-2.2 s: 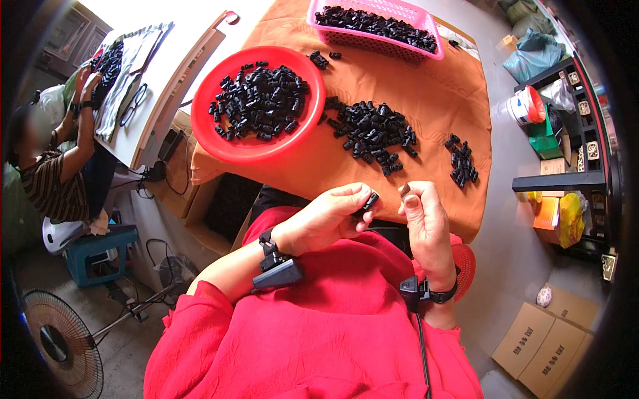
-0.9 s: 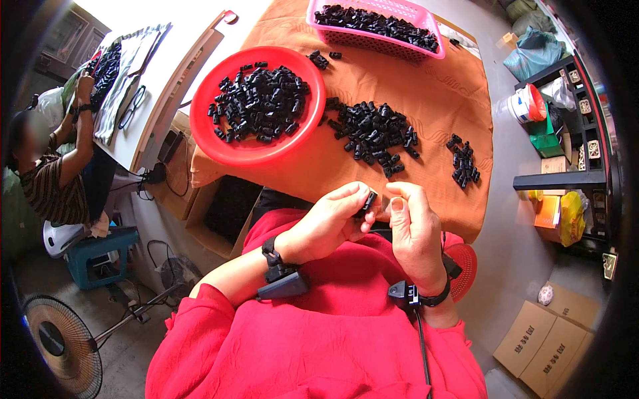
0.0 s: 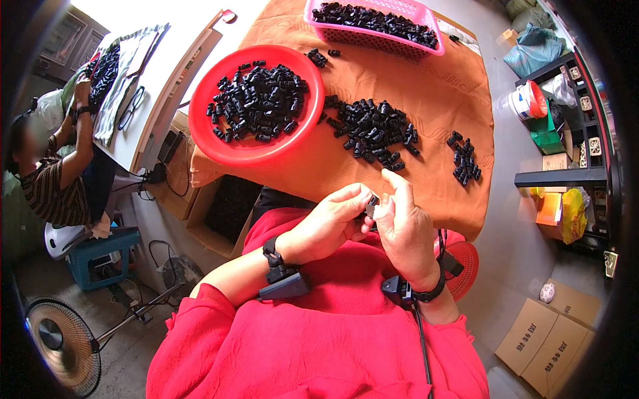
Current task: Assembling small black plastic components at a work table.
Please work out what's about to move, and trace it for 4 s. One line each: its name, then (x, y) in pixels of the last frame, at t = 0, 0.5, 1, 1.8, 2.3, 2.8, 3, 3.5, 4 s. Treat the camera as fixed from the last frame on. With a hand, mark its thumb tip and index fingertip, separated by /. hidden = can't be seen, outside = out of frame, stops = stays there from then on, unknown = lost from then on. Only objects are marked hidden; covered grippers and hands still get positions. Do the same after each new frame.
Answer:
small metal blade: (371, 209) (370, 214) (371, 213) (384, 213) (374, 224) (373, 214) stops
right hand: (382, 200)/(390, 172) (381, 204)/(387, 179) (382, 202)/(387, 179) (396, 200)/(394, 182) (378, 202)/(383, 201) (389, 198)/(390, 188) (386, 198)/(389, 189) stops

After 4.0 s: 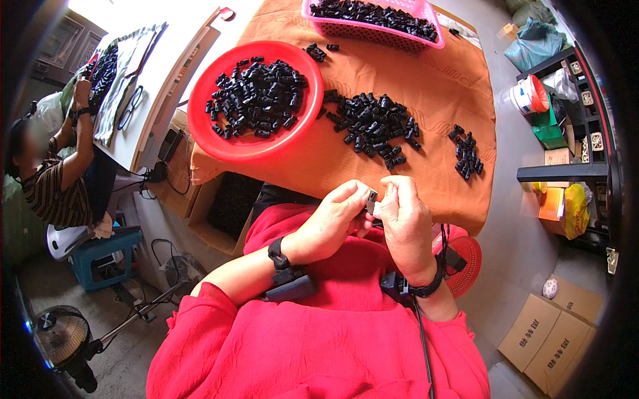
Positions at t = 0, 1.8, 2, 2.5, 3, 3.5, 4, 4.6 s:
small metal blade: (371, 207) (371, 225) (374, 223) (393, 206) (402, 201) (402, 204) (401, 205) (394, 215)
small black plastic part: (371, 199) (368, 203) (364, 206) (350, 184) hidden hidden hidden hidden
small black plastic part: hidden hidden hidden hidden hidden hidden (355, 150) (381, 180)
left hand: (364, 188)/(370, 201) (367, 190)/(372, 200) (363, 190)/(370, 200) (342, 166)/(358, 179) (275, 80)/(267, 74) (354, 147)/(355, 131) (349, 156)/(352, 141) (373, 181)/(376, 167)
right hand: (385, 193)/(389, 182) (374, 199)/(378, 200) (375, 198)/(377, 198) (399, 183)/(392, 183) (409, 178)/(402, 180) (411, 180)/(402, 181) (407, 181)/(400, 183) (395, 191)/(394, 176)

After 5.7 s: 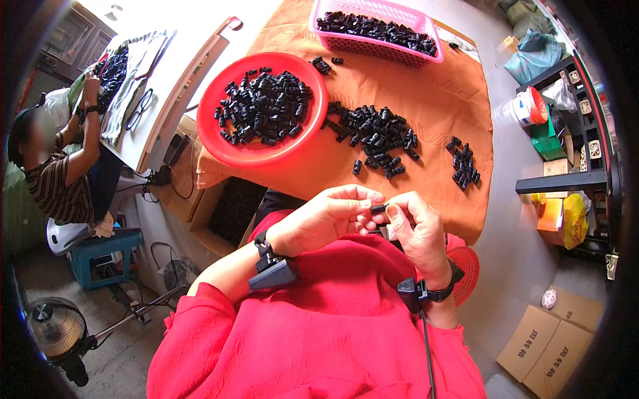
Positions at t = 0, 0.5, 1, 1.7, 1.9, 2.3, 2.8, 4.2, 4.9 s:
small metal blade: (389, 232) (385, 237) (376, 243) (375, 241) (377, 239) (376, 239) (376, 216) (372, 217) (370, 213)
left hand: (366, 203)/(381, 199) (365, 200)/(380, 202) (367, 195)/(377, 208) (366, 197)/(377, 206) (366, 197)/(374, 205) (366, 193)/(372, 208) (368, 197)/(377, 208) (368, 201)/(374, 210) (365, 200)/(370, 210)
right hand: (390, 208)/(389, 211) (386, 215)/(389, 214) (373, 226)/(376, 199) (375, 222)/(379, 198) (378, 218)/(384, 199) (376, 218)/(381, 202) (386, 199)/(386, 192) (383, 202)/(385, 194) (383, 198)/(388, 187)

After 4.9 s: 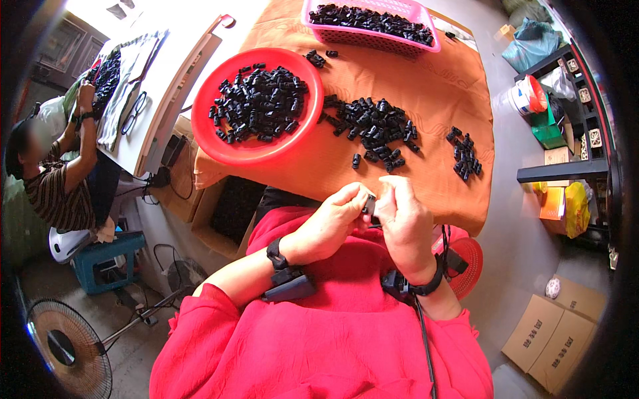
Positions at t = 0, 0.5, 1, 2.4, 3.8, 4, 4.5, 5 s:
small metal blade: (370, 207) (385, 209) (376, 211) (372, 198) (369, 219) (376, 217) (388, 208) (390, 207)
small black plastic part: (368, 204) (370, 205) (371, 196) (373, 190) (366, 201) (365, 203) hidden hidden
small black plastic part: (356, 161) (356, 161) (356, 161) (356, 161) (356, 161) (356, 161) (357, 160) (367, 184)
left hand: (365, 194)/(370, 205) (370, 196)/(378, 209) (366, 184)/(375, 195) (365, 181)/(375, 189) (366, 191)/(373, 200) (358, 187)/(370, 202) (368, 163)/(352, 151) (364, 175)/(369, 186)
right hand: (383, 192)/(387, 181) (401, 188)/(397, 186) (382, 189)/(384, 186) (382, 183)/(384, 178) (374, 199)/(379, 194) (380, 194)/(382, 194) (394, 185)/(390, 187) (399, 184)/(394, 185)

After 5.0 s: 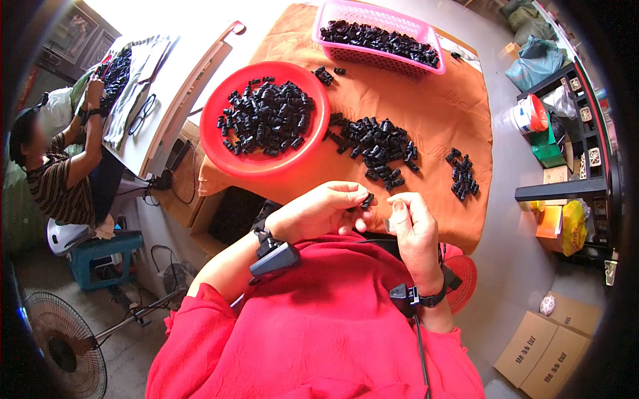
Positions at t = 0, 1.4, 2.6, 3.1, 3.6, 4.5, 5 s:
small metal blade: (387, 224) (366, 247) (371, 245) (374, 240) (365, 248) (383, 195) (394, 167)
small black plastic part: (366, 201) (372, 217) (368, 226) (370, 222) (366, 218) (368, 199) (382, 166)
left hand: (364, 193)/(369, 204) (367, 207)/(382, 213) (369, 212)/(375, 219) (370, 209)/(374, 222) (362, 203)/(373, 218) (365, 187)/(370, 201) (378, 152)/(384, 166)
right hand: (397, 203)/(393, 204) (367, 231)/(375, 206) (375, 220)/(374, 214) (379, 217)/(375, 213) (365, 231)/(369, 208) (393, 194)/(389, 195) (406, 163)/(404, 161)

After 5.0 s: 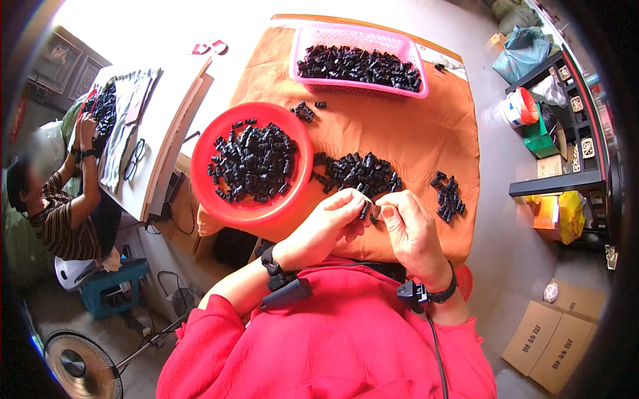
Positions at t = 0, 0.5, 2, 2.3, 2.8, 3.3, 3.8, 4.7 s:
small metal blade: (375, 211) (386, 157) (367, 203) (366, 203) (364, 205) stops
small black plastic part: (364, 210) (375, 162) (366, 194) stops
left hand: (360, 197)/(367, 209) (368, 151)/(376, 162) (358, 181)/(370, 192) (358, 185)/(368, 196) stops
right hand: (387, 208)/(385, 204) (398, 153)/(395, 154) (379, 189)/(378, 172) (378, 188)/(378, 171) (374, 188)/(374, 173) (375, 191)/(374, 177) stops

